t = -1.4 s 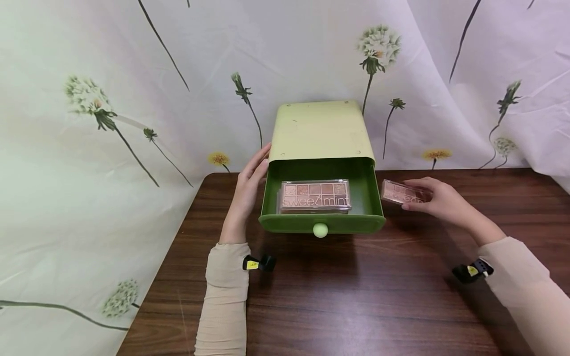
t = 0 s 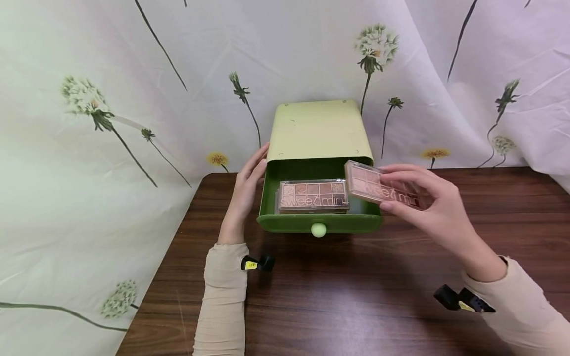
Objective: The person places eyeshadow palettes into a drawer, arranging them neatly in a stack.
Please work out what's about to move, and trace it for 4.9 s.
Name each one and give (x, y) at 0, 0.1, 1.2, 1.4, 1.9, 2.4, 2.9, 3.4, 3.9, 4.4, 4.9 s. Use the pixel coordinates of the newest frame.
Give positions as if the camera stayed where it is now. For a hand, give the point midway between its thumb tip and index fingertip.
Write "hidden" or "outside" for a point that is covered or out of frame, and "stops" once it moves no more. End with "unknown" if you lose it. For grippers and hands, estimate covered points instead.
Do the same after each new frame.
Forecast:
pink eyeshadow palette in clear case: (382, 187) (368, 186) (316, 190) (315, 191) (316, 189) (316, 189) (316, 189) (316, 189) (317, 185) (317, 175) (317, 166)
green drawer with round knob: (320, 202) (320, 202) (320, 202) (320, 202) (320, 202) (320, 202) (320, 202) (320, 202) (321, 198) (321, 189) (319, 180)
right hand: (373, 194) (358, 195) (296, 196) (295, 198) (316, 184) (315, 239) (309, 237) (307, 233) (309, 227) (308, 215) (306, 199)

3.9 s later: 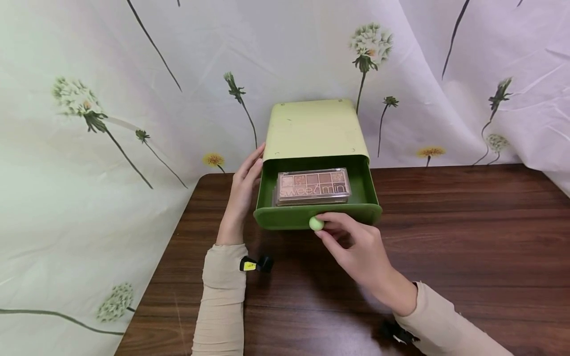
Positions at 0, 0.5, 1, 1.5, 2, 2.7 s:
pink eyeshadow palette in clear case: (313, 184) (313, 175) (313, 165) hidden hidden hidden
green drawer with round knob: (317, 198) (317, 188) (315, 179) (316, 172) stops
right hand: (305, 227) (305, 215) (303, 198) (302, 187) (302, 179) (303, 176)

